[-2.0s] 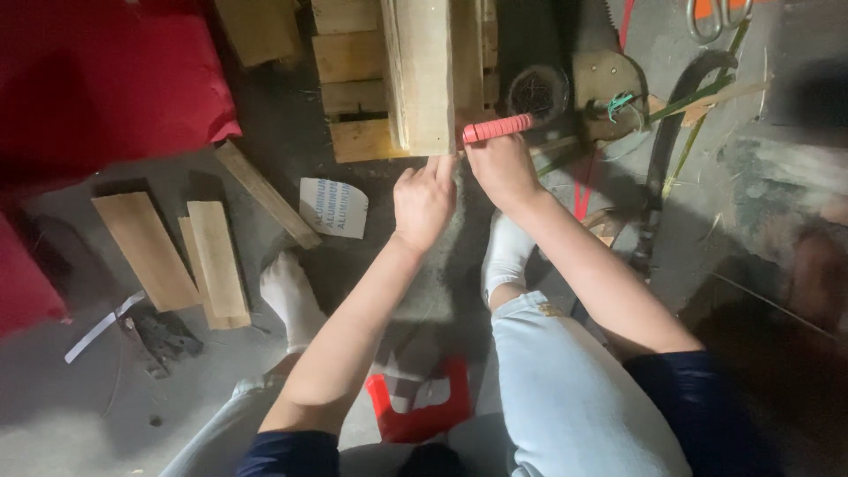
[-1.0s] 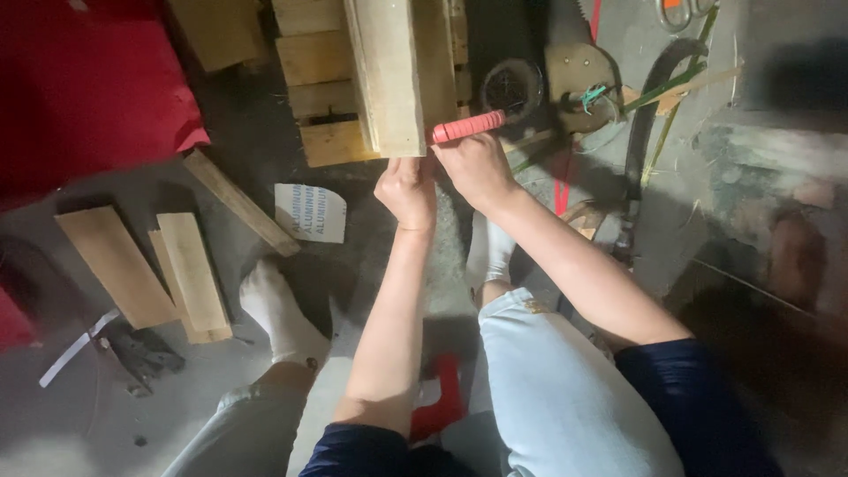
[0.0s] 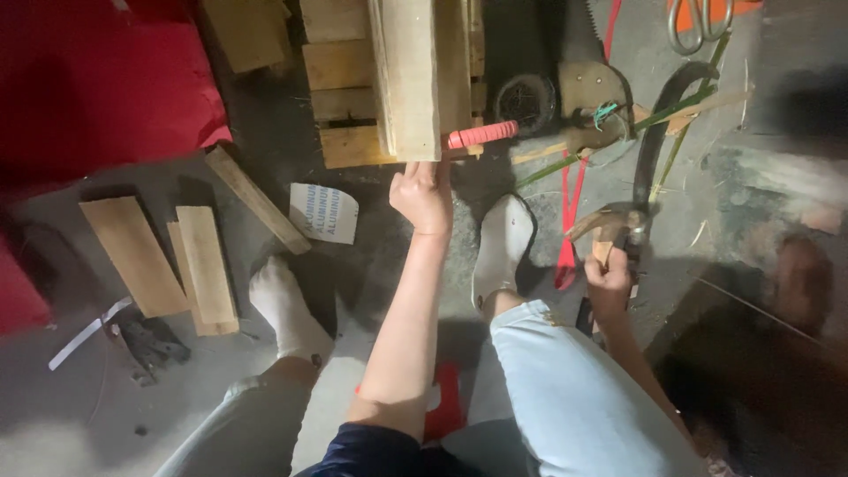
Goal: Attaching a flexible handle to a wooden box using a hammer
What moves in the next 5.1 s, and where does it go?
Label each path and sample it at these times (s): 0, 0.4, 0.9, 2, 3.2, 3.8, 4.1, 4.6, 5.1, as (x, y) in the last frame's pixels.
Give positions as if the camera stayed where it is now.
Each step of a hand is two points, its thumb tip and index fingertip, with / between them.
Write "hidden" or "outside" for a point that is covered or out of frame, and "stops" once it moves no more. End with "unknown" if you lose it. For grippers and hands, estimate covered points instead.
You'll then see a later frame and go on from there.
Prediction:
claw hammer with wooden handle: (606, 233) (508, 209) (474, 178) (463, 175) (473, 172) (461, 171) (477, 171) (464, 172) (479, 160)
left hand: (443, 156)/(439, 160) (437, 160)/(441, 165) (437, 160)/(441, 165) (429, 165)/(437, 174) (434, 166)/(435, 177) (431, 166)/(437, 173) (440, 166)/(437, 174) (442, 162)/(424, 171) (437, 161)/(421, 167)
right hand: (588, 259)/(599, 254) (524, 236)/(530, 210) (489, 193)/(494, 164) (486, 174)/(492, 161) (491, 174)/(499, 159) (485, 171)/(489, 165) (503, 173)/(512, 158) (489, 164)/(492, 163) (498, 170)/(505, 160)

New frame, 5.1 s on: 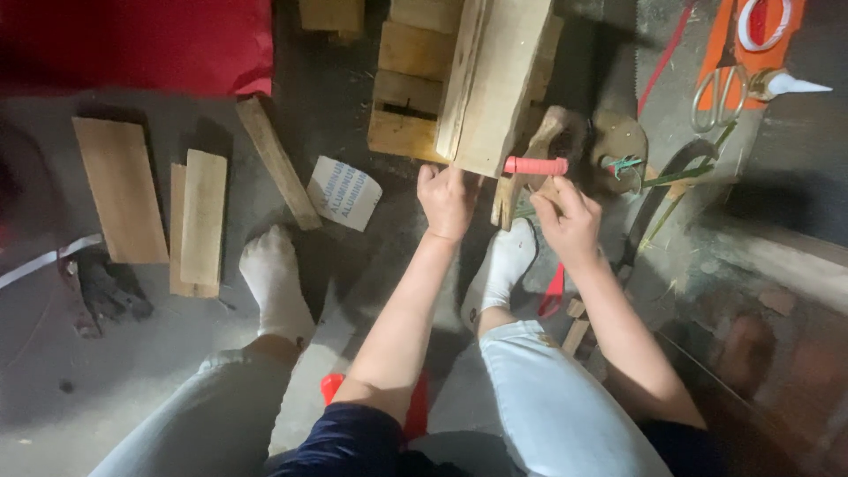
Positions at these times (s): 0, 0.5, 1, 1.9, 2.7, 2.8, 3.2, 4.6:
wooden slat box with red-wrapped hoop handles: (494, 90) (495, 91) (486, 89) (482, 82) (505, 79) (512, 74) (515, 73) (463, 54)
claw hammer with wooden handle: (527, 180) (500, 187) (546, 253) (681, 254) stops
left hand: (479, 171)/(466, 172) (475, 168)/(470, 165) (479, 173)/(479, 167) (433, 163)/(399, 145) (468, 163)/(437, 123) (487, 173)/(450, 123) (466, 150)/(467, 125) (448, 135)/(444, 113)
right hand: (534, 193)/(544, 186) (519, 191)/(523, 186) (544, 273)/(557, 259) (499, 166)/(517, 142) (504, 169)/(509, 155) (511, 169)/(515, 153) (518, 178)/(522, 159) (508, 178)/(509, 159)

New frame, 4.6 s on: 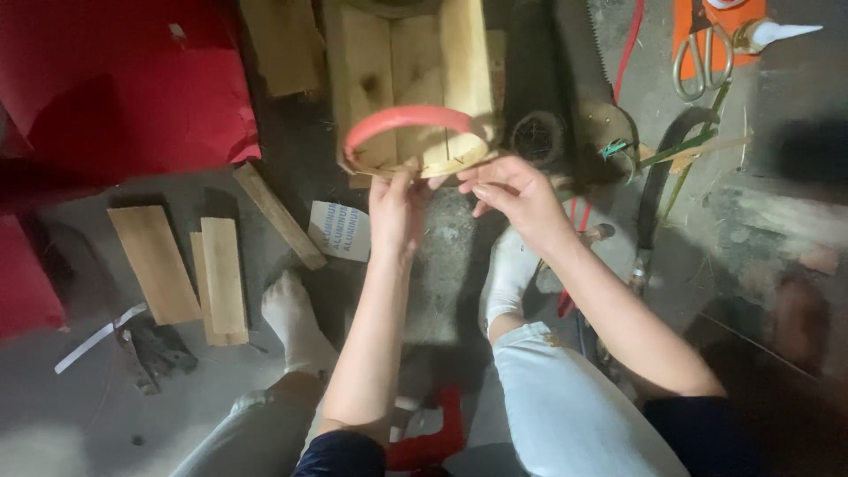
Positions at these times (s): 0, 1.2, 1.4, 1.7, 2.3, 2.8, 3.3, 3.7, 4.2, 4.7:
wooden slat box with red-wrapped hoop handles: (411, 87) (442, 96) (451, 106) (452, 110) (453, 113) (428, 114) (436, 111) (440, 107) (439, 102) (448, 106)
claw hammer with wooden handle: (592, 238) (592, 238) (592, 238) (592, 238) (592, 238) (592, 238) (567, 254) (576, 252) (511, 234) (477, 212)
left hand: (414, 162)/(408, 143) (424, 177)/(408, 148) (430, 171)/(399, 133) (432, 179)/(400, 143) (456, 208)/(441, 203) (471, 194)/(465, 178) (478, 194)/(477, 172) (476, 211)/(467, 193) (429, 177)/(401, 155) (414, 174)/(404, 127)
right hand: (475, 190)/(473, 172) (478, 197)/(473, 184) (484, 206)/(479, 194) (480, 192)/(487, 195) (481, 185)/(485, 187) (562, 218)/(566, 213) (567, 285)/(582, 276) (583, 282)/(584, 273) (535, 271)/(543, 250) (506, 230)/(510, 207)

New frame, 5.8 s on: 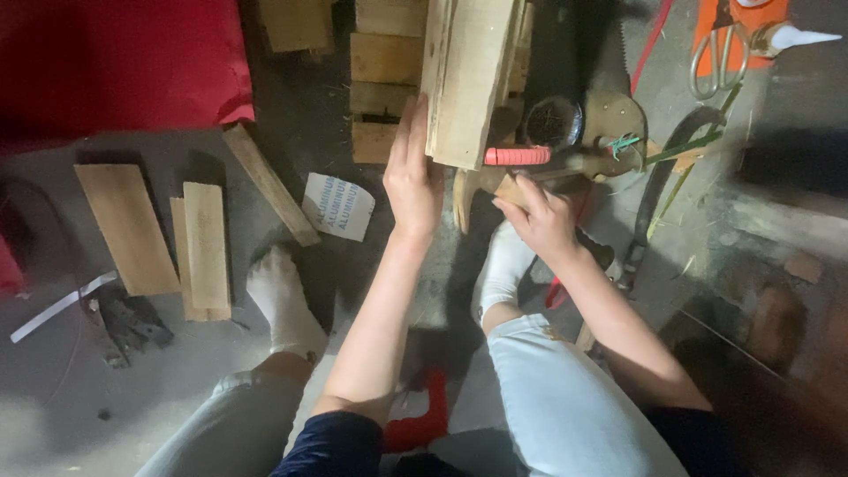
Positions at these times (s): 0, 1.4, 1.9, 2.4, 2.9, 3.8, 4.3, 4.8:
wooden slat box with red-wrapped hoop handles: (472, 85) (480, 71) (463, 87) (439, 77) (452, 95) (420, 57) (433, 64) (456, 91)
claw hammer with wooden handle: (488, 184) (588, 268) (580, 271) stops
left hand: (420, 150)/(424, 99) (440, 135)/(421, 92) (412, 153)/(396, 108) (388, 150)/(383, 112) (409, 189)/(396, 136) (390, 148)/(396, 121) (395, 153)/(397, 129) (398, 174)/(393, 127)
right hand: (498, 201)/(513, 178) (613, 256)/(632, 248) (490, 160)/(491, 171) (466, 170)/(460, 141) (470, 178)/(464, 183) (504, 119)/(469, 161) (502, 140)/(466, 174) (490, 169)/(487, 164)

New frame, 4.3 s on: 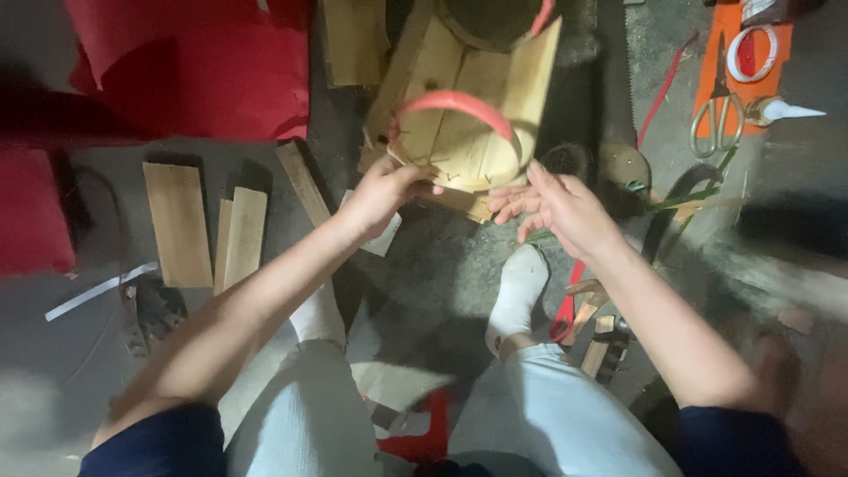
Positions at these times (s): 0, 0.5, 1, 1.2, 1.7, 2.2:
wooden slat box with red-wrapped hoop handles: (470, 98) (489, 122) (511, 117) (513, 114) (512, 113) (500, 114)
left hand: (429, 171)/(432, 151) (431, 189)/(431, 148) (443, 202)/(446, 150) (446, 198)/(450, 145) (439, 192)/(449, 147) (454, 198)/(460, 150)
right hand: (530, 164)/(494, 193) (512, 194)/(508, 190) (541, 171)/(534, 157) (521, 170)/(518, 155) (530, 165)/(526, 161) (502, 170)/(499, 165)

